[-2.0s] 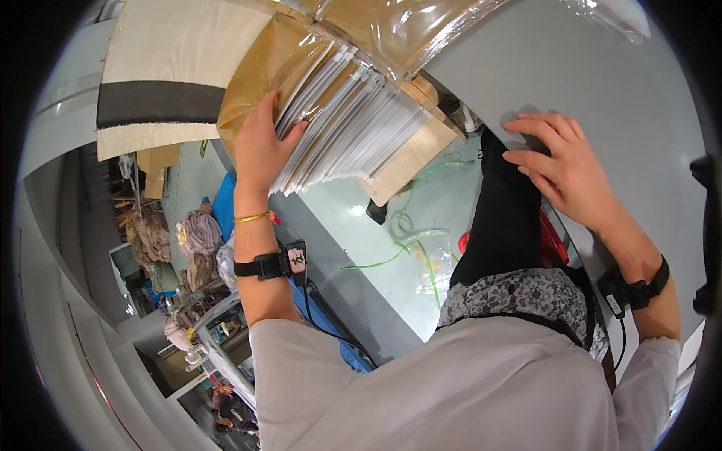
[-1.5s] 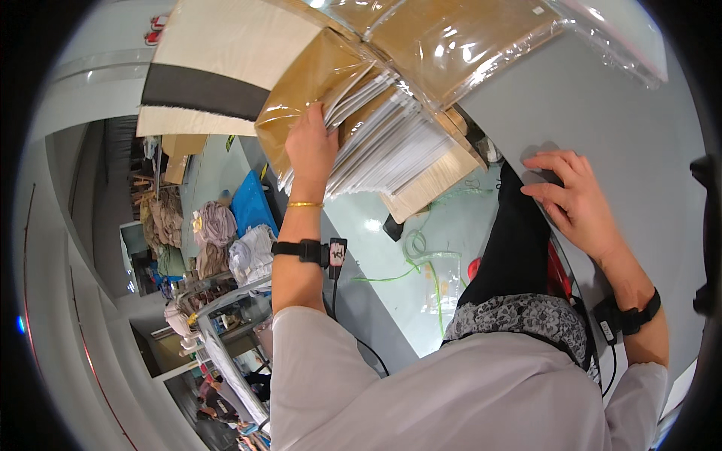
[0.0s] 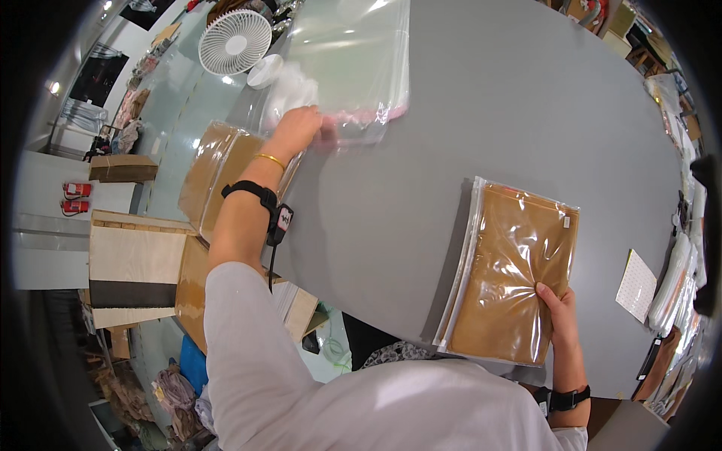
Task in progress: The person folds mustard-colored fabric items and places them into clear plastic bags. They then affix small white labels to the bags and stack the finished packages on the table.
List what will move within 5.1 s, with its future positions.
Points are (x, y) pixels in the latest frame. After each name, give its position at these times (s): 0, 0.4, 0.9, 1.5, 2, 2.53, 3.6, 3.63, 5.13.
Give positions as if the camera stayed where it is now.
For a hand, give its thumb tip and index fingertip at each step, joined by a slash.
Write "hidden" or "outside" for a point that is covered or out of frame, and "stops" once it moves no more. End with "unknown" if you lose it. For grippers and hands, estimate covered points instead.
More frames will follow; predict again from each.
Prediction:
stack of mustard items in zip pouches: (513, 272) (543, 279) (493, 282) (495, 241) (493, 220) (480, 185) (548, 238) (548, 227) (519, 82)
large clear plastic bag: (338, 70) (408, 111) (451, 160) (449, 144) (435, 134) (430, 133) (553, 184) (553, 184) (538, 157)
left hand: (312, 124)/(310, 122) (429, 144)/(429, 134) (456, 190)/(458, 175) (389, 195)/(385, 194) (405, 194)/(400, 191) (394, 193)/(385, 194) (521, 309)/(519, 274) (521, 308)/(518, 269) (522, 321)/(532, 276)
right hand: (539, 284)/(537, 275) (574, 294)/(574, 269) (526, 277)/(518, 270) (534, 240)/(525, 232) (482, 242)/(520, 204) (451, 209)/(455, 170) (552, 260)/(561, 239) (553, 244)/(561, 224) (499, 125)/(505, 108)

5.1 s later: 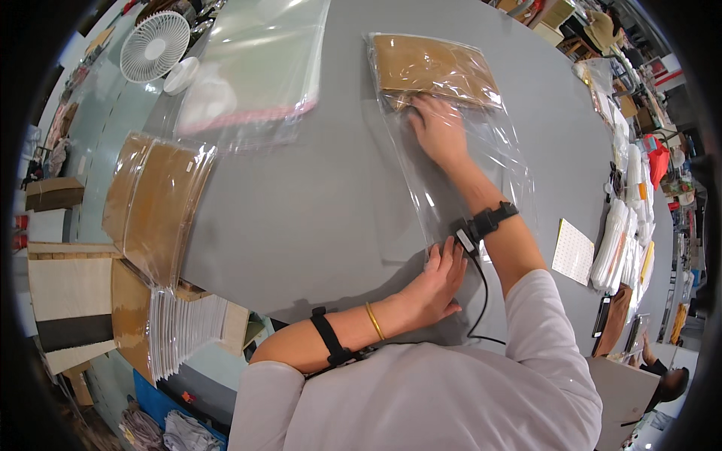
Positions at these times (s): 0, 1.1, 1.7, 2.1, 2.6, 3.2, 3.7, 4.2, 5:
stack of mustard items in zip pouches: (434, 70) (431, 74) (422, 54) stops
stack of mustard items in zip pouches: (132, 316) (132, 316) (132, 316) (132, 316) (132, 316) (126, 311) (125, 311) (120, 306) (453, 413)
large clear plastic bag: (453, 141) (447, 136) (416, 176) stops
left hand: (456, 303)/(459, 258) (456, 308)/(463, 264) (420, 306)/(423, 291) (164, 316)/(128, 301) (154, 311)/(132, 300) (145, 307)/(133, 299) (154, 313)/(136, 301) (132, 311)/(120, 303) (336, 409)/(350, 412)
right hand: (413, 113)/(419, 96) (398, 106)/(398, 98) (427, 98)/(428, 75) (473, 276)/(465, 265) (480, 275)/(475, 260) (479, 277)/(474, 262) (480, 276)/(474, 261) (471, 281)/(465, 267) (490, 267)/(445, 270)

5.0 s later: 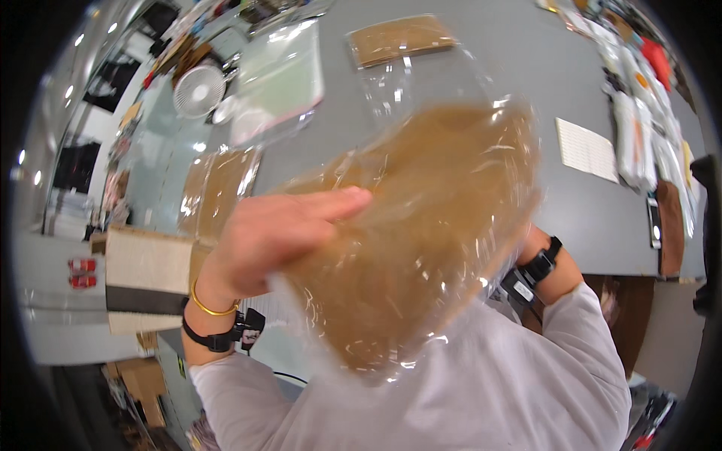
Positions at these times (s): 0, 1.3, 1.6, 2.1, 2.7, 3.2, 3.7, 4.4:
stack of mustard items in zip pouches: (412, 231) (476, 175) (481, 161) (488, 149) (464, 147) (460, 142) (446, 129) (424, 92)
large clear plastic bag: (420, 77) (418, 90) (416, 86) (414, 91) (414, 96) (431, 94) (426, 92) (423, 101)
left hand: (315, 243)/(322, 238) (390, 145)/(380, 142) (405, 146)/(399, 149) (415, 142)/(412, 148) (432, 187)/(430, 194) (479, 210)/(464, 176) (479, 221)/(461, 175) (416, 137)/(416, 115)
right hand: (454, 144)/(421, 160) (508, 174)/(507, 167) (516, 160)/(507, 154) (443, 182)/(435, 146) (489, 205)/(471, 156) (481, 172)/(471, 141) (456, 152)/(443, 129) (464, 189)/(453, 185)

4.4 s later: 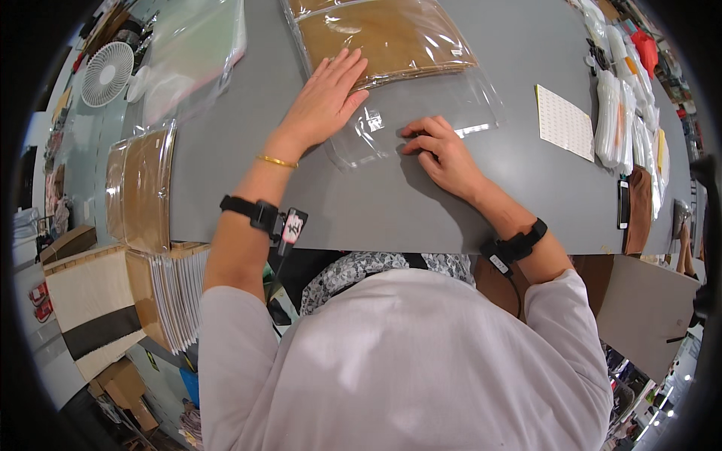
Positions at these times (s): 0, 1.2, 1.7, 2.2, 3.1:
stack of mustard items in zip pouches: (333, 3) outside outside outside (126, 166)
stack of mustard items in zip pouches: (381, 41) (381, 47) (377, 56) (378, 55) (171, 163)
large clear plastic bag: (384, 56) (379, 36) (370, 36) (366, 35) (155, 165)
left hand: (365, 95)/(366, 67) (323, 116)/(327, 106) (301, 82)/(293, 80) (324, 35)/(307, 43) (151, 277)/(140, 279)
right hand: (423, 156)/(410, 151) (482, 84)/(471, 76) (469, 55)/(480, 54) (451, 24)/(444, 29) (155, 114)/(155, 103)

